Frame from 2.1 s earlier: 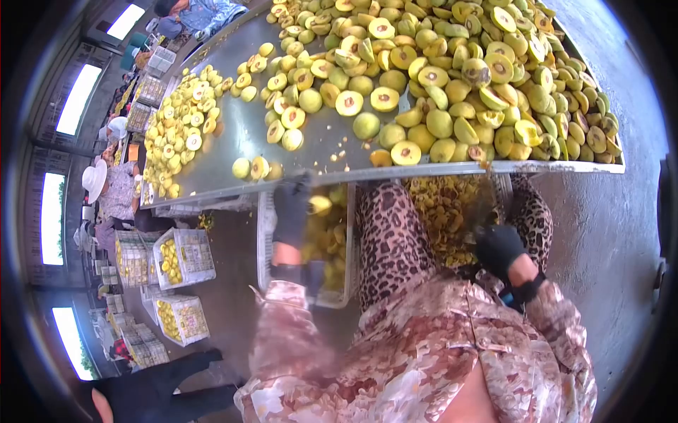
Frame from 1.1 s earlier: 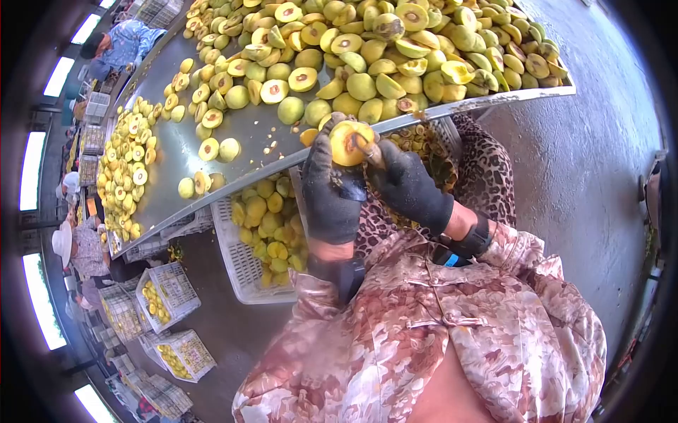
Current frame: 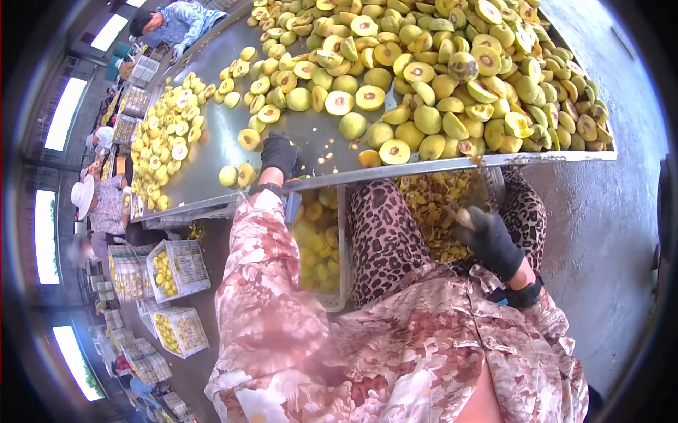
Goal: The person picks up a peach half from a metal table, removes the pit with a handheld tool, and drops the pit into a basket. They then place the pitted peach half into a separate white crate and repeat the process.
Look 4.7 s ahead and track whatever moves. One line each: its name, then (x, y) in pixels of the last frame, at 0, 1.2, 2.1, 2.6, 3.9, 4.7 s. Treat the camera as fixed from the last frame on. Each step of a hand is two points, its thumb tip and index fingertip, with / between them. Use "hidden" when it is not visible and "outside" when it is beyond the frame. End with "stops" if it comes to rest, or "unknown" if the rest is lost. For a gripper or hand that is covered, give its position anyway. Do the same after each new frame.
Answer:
wooden-handled pitting tool: (463, 218) (442, 220) (467, 236) (456, 218) (456, 226) (454, 224)
yellow peach half: hidden (430, 217) (331, 226) hidden hidden hidden
yellow peach half: (249, 139) (249, 139) (249, 139) (297, 139) (488, 222) hidden
left hand: (291, 140)/(282, 135) (413, 179)/(446, 195) (294, 183)/(307, 190) (303, 148)/(296, 122) (458, 180)/(472, 198) (310, 171)/(295, 152)
right hand: (461, 224)/(468, 223) (452, 235)/(449, 218) (466, 245)/(468, 230) (448, 229)/(460, 224) (433, 240)/(430, 217) (457, 224)/(459, 221)

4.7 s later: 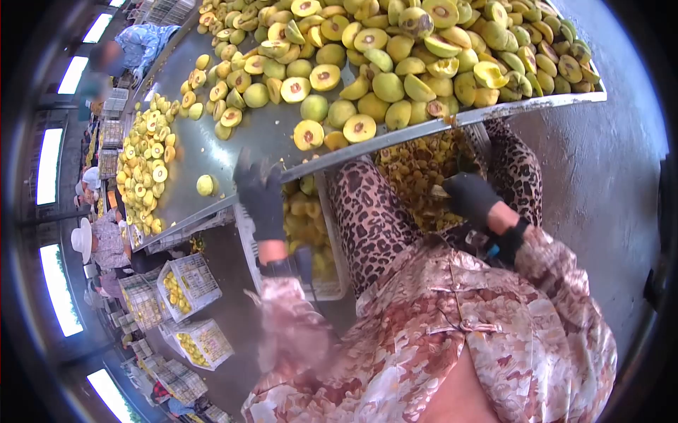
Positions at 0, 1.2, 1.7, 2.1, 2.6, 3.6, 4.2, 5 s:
wooden-handled pitting tool: (440, 191) (406, 180) (415, 187) (412, 196) (424, 188) (410, 157) (421, 158) (425, 192)
yellow peach half: (308, 134) (390, 170) (405, 174) (405, 180) (283, 209) hidden hidden hidden
yellow peach half: (296, 89) (296, 89) (296, 89) (296, 89) (296, 89) (392, 146) (406, 150) (289, 191)
left hand: (277, 167)/(258, 151) (347, 152)/(380, 141) (362, 147)/(401, 147) (357, 144)/(402, 159) (251, 192)/(269, 185) (358, 149)/(379, 121) (359, 152)/(394, 117) (262, 168)/(270, 165)
right hand: (442, 192)/(444, 188) (402, 200)/(393, 174) (410, 202)/(400, 194) (406, 213)/(404, 224) (418, 208)/(415, 200) (406, 172)/(397, 137) (411, 182)/(399, 154) (420, 209)/(431, 202)

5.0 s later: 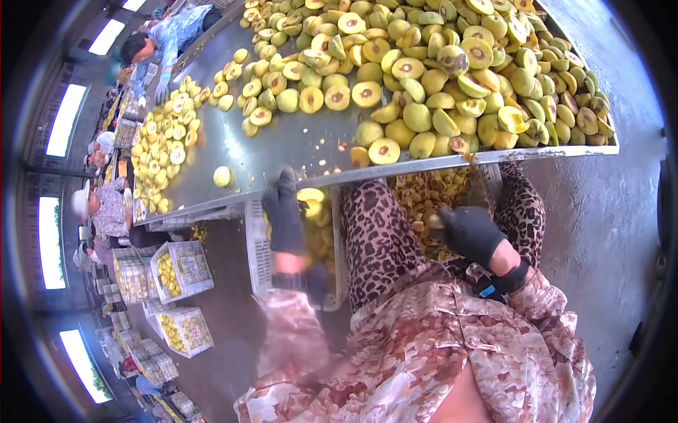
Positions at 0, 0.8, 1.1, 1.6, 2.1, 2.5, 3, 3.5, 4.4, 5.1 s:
wooden-handled pitting tool: (435, 221) (435, 156) (433, 201) (423, 199) (438, 239) (444, 228) (457, 218) (445, 174) (434, 218) (464, 221)
yellow peach half: (367, 94) (413, 167) (414, 179) (423, 186) (449, 225) (307, 196) hidden hidden hidden hidden
yellow peach half: (310, 99) (310, 99) (310, 99) (310, 99) (310, 99) (310, 99) (311, 98) (434, 175) (435, 201) hidden
left hand: (288, 171)/(294, 170) (413, 162)/(412, 136) (394, 173)/(406, 152) (392, 163)/(418, 164) (458, 205)/(457, 210) (284, 165)/(294, 169) (324, 104)/(309, 99) (436, 193)/(432, 164) (403, 160)/(439, 182) (255, 75)/(260, 69)
right hand: (428, 236)/(439, 231) (422, 170)/(414, 185) (431, 216)/(427, 215) (415, 215)/(407, 200) (419, 255)/(405, 235) (444, 241)/(440, 233) (448, 228)/(453, 229) (428, 188)/(422, 181) (415, 235)/(412, 219) (469, 227)/(470, 223)

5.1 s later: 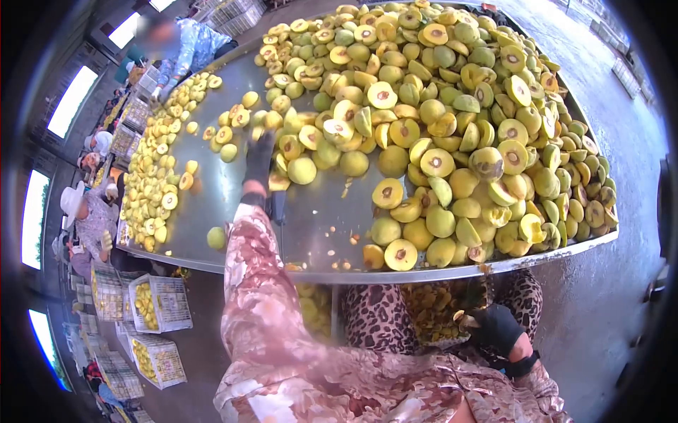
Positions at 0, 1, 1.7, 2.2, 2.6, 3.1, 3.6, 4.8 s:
wooden-handled pitting tool: (467, 320) (477, 295) (467, 329) (459, 325) (475, 334) (474, 337) (473, 361) (430, 326)
yellow peach half: hidden (370, 177) (446, 311) (460, 324) (477, 328) (491, 345) (487, 360) hidden
yellow peach half: hidden (293, 249) (293, 249) (293, 249) (293, 249) (293, 249) (293, 249) (412, 321)
left hand: (267, 135)/(272, 127) (371, 182)/(363, 153) (422, 309)/(443, 276) (437, 316)/(463, 299) (452, 315)/(478, 306) (489, 340)/(497, 327) (494, 336)/(496, 338) (375, 321)/(410, 310)
right hand: (471, 326)/(473, 322) (470, 315)/(473, 291) (462, 333)/(460, 339) (451, 337)/(453, 322) (468, 345)/(468, 330) (467, 349)/(459, 341) (468, 375)/(463, 383) (420, 344)/(416, 340)

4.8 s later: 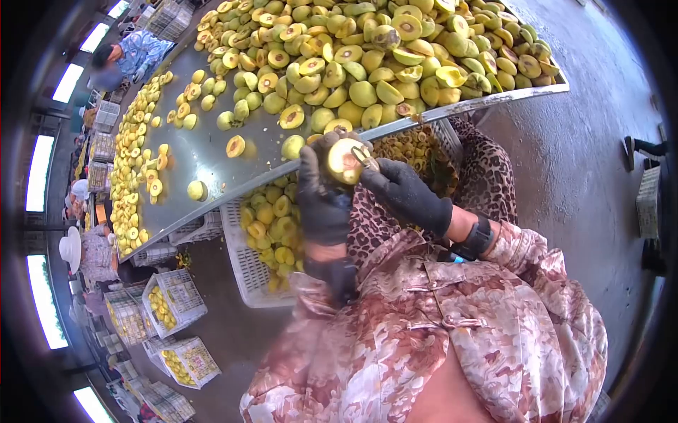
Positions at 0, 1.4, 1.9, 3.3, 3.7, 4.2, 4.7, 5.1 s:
wooden-handled pitting tool: (366, 160) (391, 201) (415, 193) (384, 163) (389, 167) (377, 198) (415, 171) (370, 164)
yellow peach half: (347, 160) (387, 184) hidden hidden hidden hidden hidden hidden
yellow peach half: (291, 116) (291, 116) (291, 116) (373, 151) (384, 150) (346, 169) hidden hidden
yellow peach half: (293, 147) (293, 147) (293, 147) (293, 147) (293, 147) (293, 147) (285, 141) (354, 153)
left hand: (303, 153)/(332, 138) (353, 148)/(383, 169) (274, 115)/(263, 114) (336, 137)/(363, 131) (343, 133)/(372, 130) (306, 151)/(343, 151) (291, 133)/(284, 125) (344, 156)/(346, 135)
right hand: (361, 176)/(363, 183) (384, 220)/(371, 206) (413, 208)/(422, 199) (374, 171)/(369, 165) (377, 175)/(373, 172) (376, 223)/(366, 217) (407, 189)/(411, 192) (367, 183)/(364, 175)

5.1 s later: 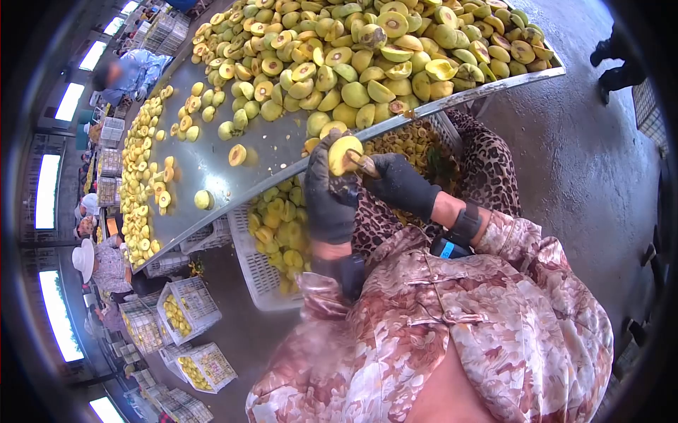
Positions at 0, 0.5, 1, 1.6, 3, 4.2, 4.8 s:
wooden-handled pitting tool: (363, 164) (374, 196) (412, 184) (363, 156) (424, 183) (529, 129) (512, 143)
yellow peach half: (344, 154) (353, 173) hidden hidden hidden hidden hidden
yellow peach half: (237, 155) (237, 155) (238, 155) (344, 144) hidden hidden hidden
yellow peach half: hidden hidden hidden hidden hidden (394, 198) (446, 144)
left hand: (335, 159)/(337, 138) (311, 148)/(345, 155) (226, 151)/(216, 158) (315, 141)/(341, 128) (322, 115)/(309, 107) (393, 196)/(382, 195) (446, 144)/(448, 137)
right hand: (361, 183)/(359, 176) (375, 213)/(368, 208) (415, 191)/(414, 192) (358, 171)/(359, 164) (425, 190)/(427, 187) (510, 130)/(504, 129) (497, 144)/(493, 148)

